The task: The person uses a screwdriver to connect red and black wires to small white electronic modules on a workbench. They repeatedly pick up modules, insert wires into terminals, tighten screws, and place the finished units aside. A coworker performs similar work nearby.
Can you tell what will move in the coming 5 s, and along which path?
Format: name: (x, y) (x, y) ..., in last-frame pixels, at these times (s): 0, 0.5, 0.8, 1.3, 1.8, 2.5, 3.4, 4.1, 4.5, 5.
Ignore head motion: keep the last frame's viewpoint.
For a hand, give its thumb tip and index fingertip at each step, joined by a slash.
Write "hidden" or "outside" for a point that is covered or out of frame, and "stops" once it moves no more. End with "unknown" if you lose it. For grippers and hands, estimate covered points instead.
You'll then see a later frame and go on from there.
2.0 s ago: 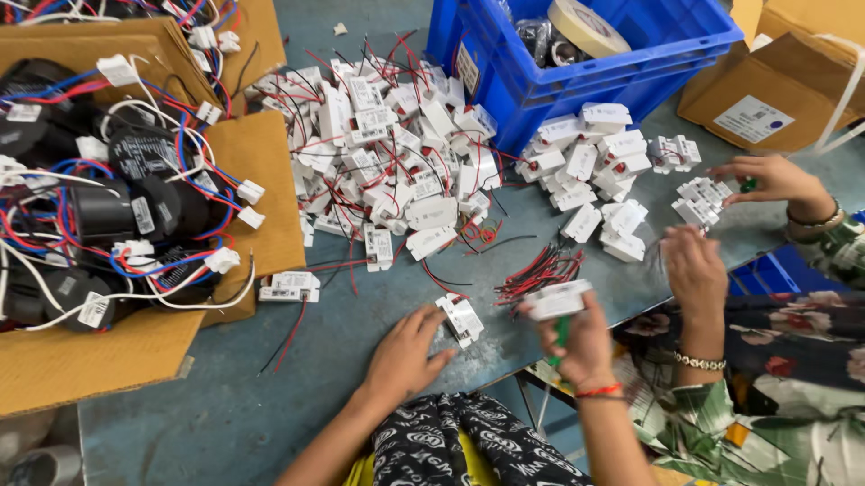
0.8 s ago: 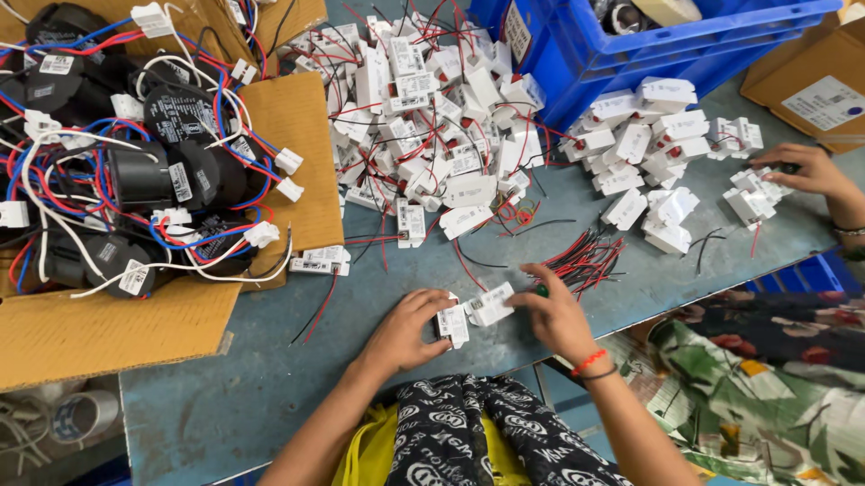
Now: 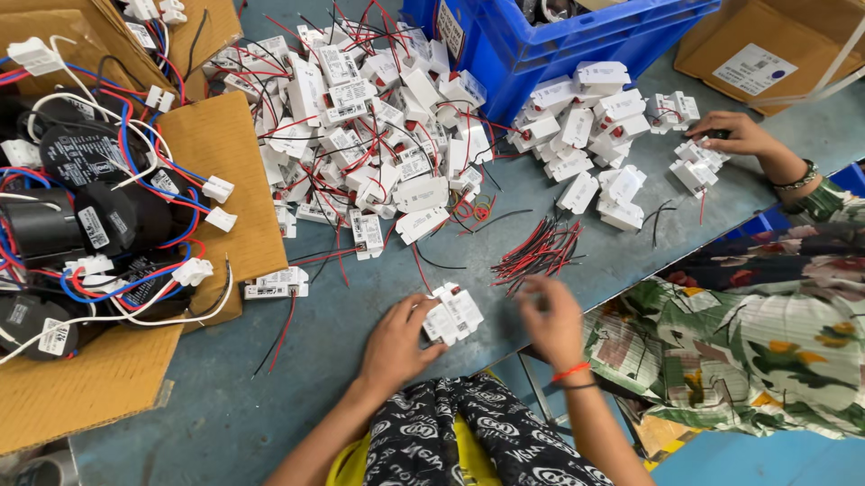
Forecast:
green-handled screwdriver: hidden hidden hidden (553, 321) (538, 332) (506, 344) (491, 349) (604, 315) (537, 296) hidden
short red wire: hidden (544, 294) (501, 310) (418, 320) (436, 343) (436, 342) (440, 344) (441, 349) stops
left hand: (444, 347)/(434, 301) (460, 335)/(442, 301) (457, 327)/(451, 302) (409, 323)/(410, 313) (434, 349)/(428, 349) (436, 347)/(432, 346) (443, 346)/(433, 349) (444, 356)/(436, 354) (443, 356)/(436, 354) (433, 339)/(425, 330)
right hand: (517, 297)/(524, 279) (555, 309)/(558, 311) (505, 339)/(503, 342) (580, 310)/(579, 307) (525, 338)/(567, 305) (494, 349)/(519, 325) (483, 353)/(497, 339) (587, 311)/(592, 296) (515, 295)/(529, 293) (509, 287)/(504, 280)

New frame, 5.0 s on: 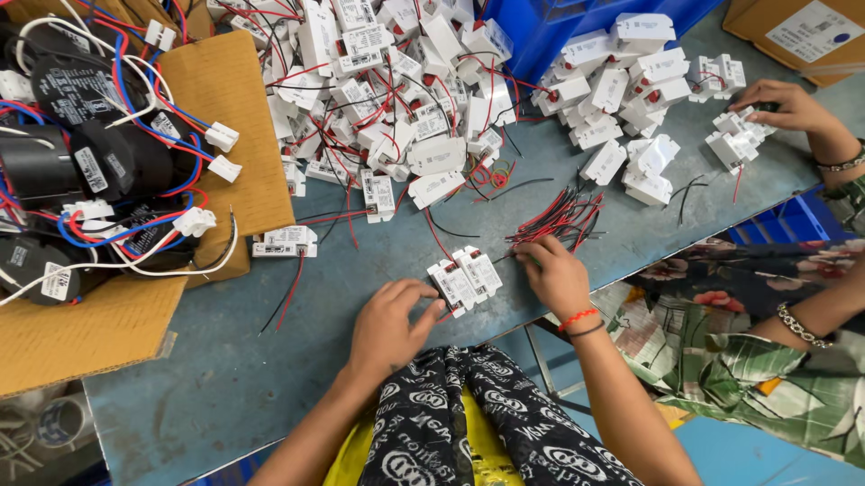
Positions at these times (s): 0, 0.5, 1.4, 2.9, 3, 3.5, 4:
green-handled screwdriver: hidden hidden (516, 305) (509, 310) (506, 311) (492, 319) (545, 294)
short black wire: (503, 257) (447, 300) (437, 311) stops
left hand: (440, 305)/(433, 295) (442, 285)/(454, 293) (434, 315)/(430, 312) (441, 317)/(434, 319) (442, 318)/(434, 319) (442, 318)/(435, 320) (449, 315)/(438, 319)
right hand: (520, 258)/(516, 251) (465, 324)/(455, 312) (504, 312)/(533, 284) (498, 315)/(518, 292) (496, 316)/(515, 294) (482, 320)/(496, 308) (520, 290)/(523, 271)

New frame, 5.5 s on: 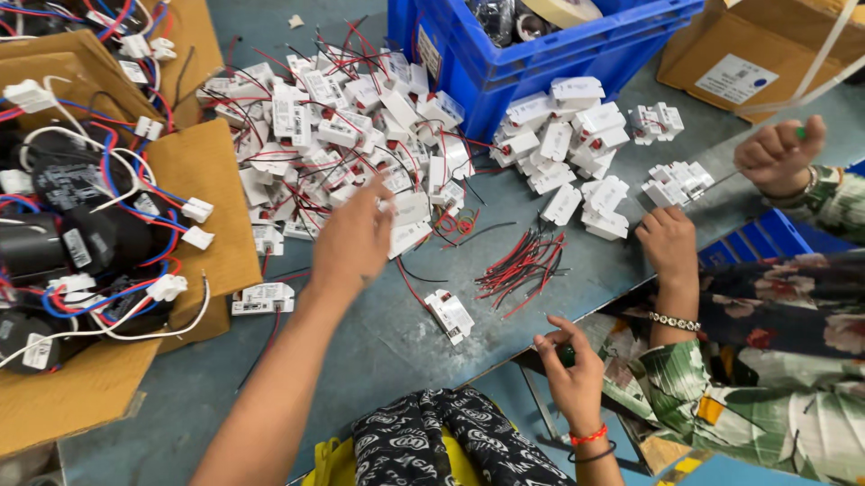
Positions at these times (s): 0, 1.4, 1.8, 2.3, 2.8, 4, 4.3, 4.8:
green-handled screwdriver: (564, 354) (553, 322) (545, 327) (521, 327) (516, 328) (495, 335) (510, 320) hidden
long black wire: hidden (355, 366) (359, 365) (366, 369) (364, 377) (362, 395) (441, 343) (425, 366)
left hand: (389, 211)/(384, 178) (429, 347)/(427, 344) (437, 343)/(433, 342) (442, 343)/(437, 342) (443, 341)/(437, 340) (452, 345)/(442, 347) (453, 349)/(442, 345) (402, 406)/(394, 387)
right hand: (540, 339)/(552, 318) (530, 327)/(556, 295) (523, 332)/(565, 305) (504, 333)/(540, 305) (499, 332)/(531, 305) (483, 337)/(500, 317) (497, 325)/(517, 297) (433, 383)/(421, 363)

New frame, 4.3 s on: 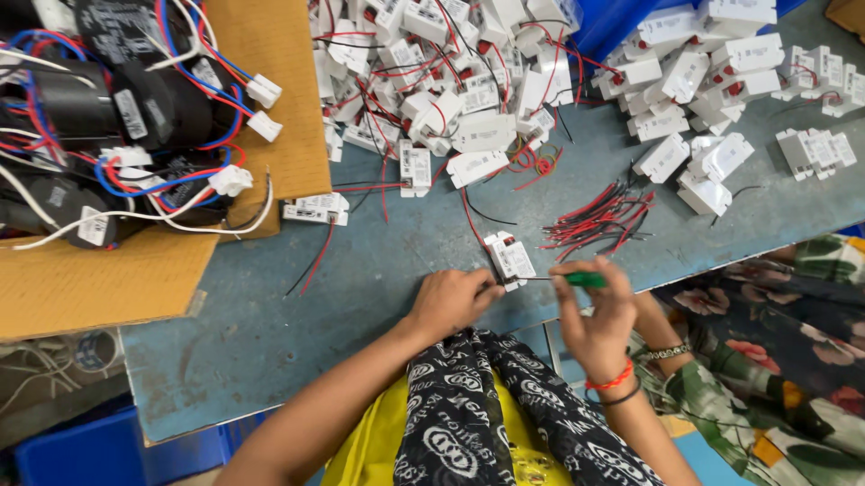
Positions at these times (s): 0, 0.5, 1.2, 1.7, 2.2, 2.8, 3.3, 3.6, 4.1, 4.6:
green-handled screwdriver: (580, 279) hidden hidden hidden hidden (583, 322) (549, 280) (544, 278) (542, 277) (533, 273)
long black wire: (487, 286) (463, 306) (442, 306) (444, 302) (442, 303) (387, 305) (389, 314) stops
left hand: (499, 295)/(487, 288) (436, 340)/(430, 320) (420, 325)/(416, 320) (422, 321)/(418, 319) (419, 315)/(417, 311) (489, 278)/(482, 268) (496, 280)/(495, 273) (496, 277)/(495, 271) (496, 277)/(493, 271) (494, 273)/(485, 271)
right hand: (560, 282)/(597, 257) (471, 324)/(462, 302) (451, 322)/(452, 295) (442, 317)/(441, 311) (446, 315)/(445, 301) (679, 315)/(633, 318) (617, 280)/(581, 287) (610, 276)/(576, 286) (609, 275)/(578, 286) (576, 270)/(561, 287)

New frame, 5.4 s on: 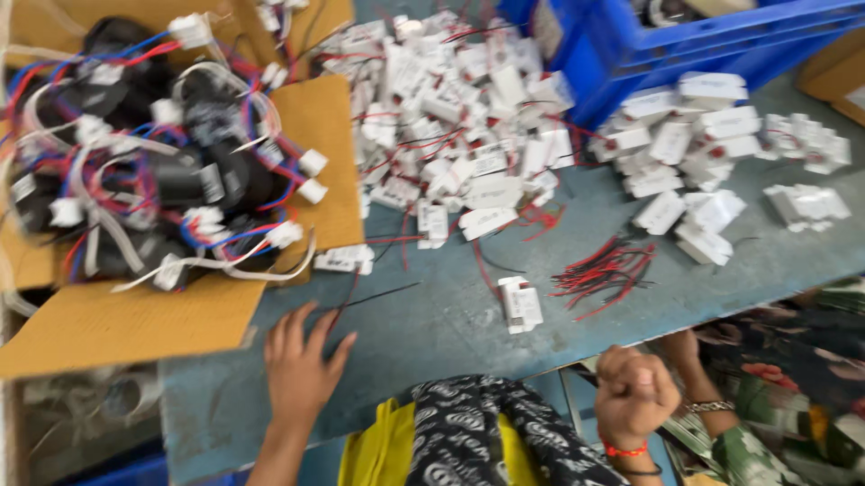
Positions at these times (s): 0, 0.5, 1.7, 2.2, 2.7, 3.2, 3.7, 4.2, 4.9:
green-handled screwdriver: (626, 338) (674, 350) (650, 356) (630, 336) (594, 330) (590, 330) (579, 332) (576, 331) (719, 374)
long black wire: (358, 301) (303, 304) stops
short black wire: hidden hidden (554, 288) (457, 327) (470, 325) (506, 324) (511, 325) (513, 325) hidden
left hand: (350, 338)/(330, 313) (275, 341)/(252, 324) (545, 287)/(539, 284) (453, 336)/(445, 314) (464, 328)/(458, 319) (500, 326)/(495, 322) (509, 326)/(502, 323) (513, 331)/(505, 329) (576, 259)/(577, 259)
right hand: (646, 371)/(626, 384) (732, 363)/(724, 355) (626, 356)/(680, 333) (606, 338)/(661, 313) (572, 333)/(614, 303) (570, 334)/(609, 305) (561, 333)/(589, 310) (559, 333)/(586, 311) (688, 363)/(754, 358)

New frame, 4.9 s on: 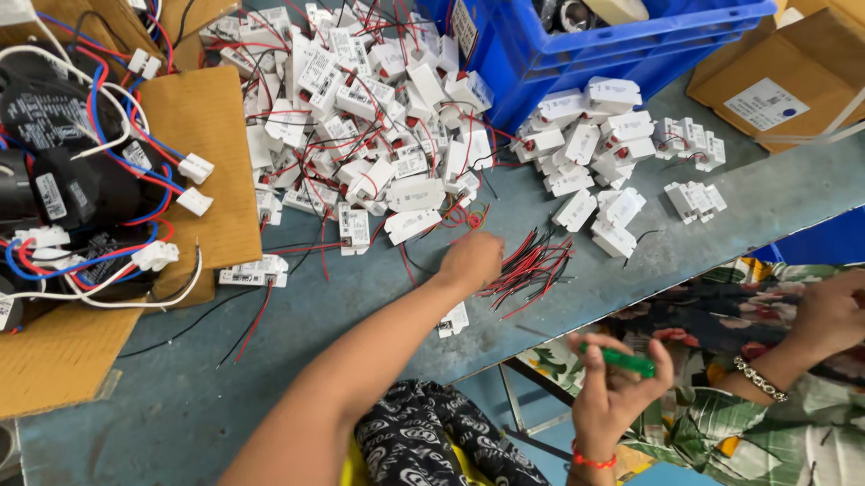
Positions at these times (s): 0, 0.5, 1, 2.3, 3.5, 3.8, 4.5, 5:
green-handled screwdriver: (619, 359) (617, 355) (588, 354) (508, 333) (504, 338) (501, 338) (512, 340) (501, 340)
left hand: (495, 254)/(497, 254) (473, 260)/(472, 256) (478, 253)/(480, 244) (437, 333)/(431, 334) (440, 333)/(431, 336) stops
right hand: (593, 350)/(646, 341) (593, 348)/(643, 335) (563, 349)/(614, 334) (490, 335)/(520, 312) (486, 340)/(512, 316) (484, 340)/(509, 318) (493, 340)/(521, 320) (484, 340)/(508, 323)

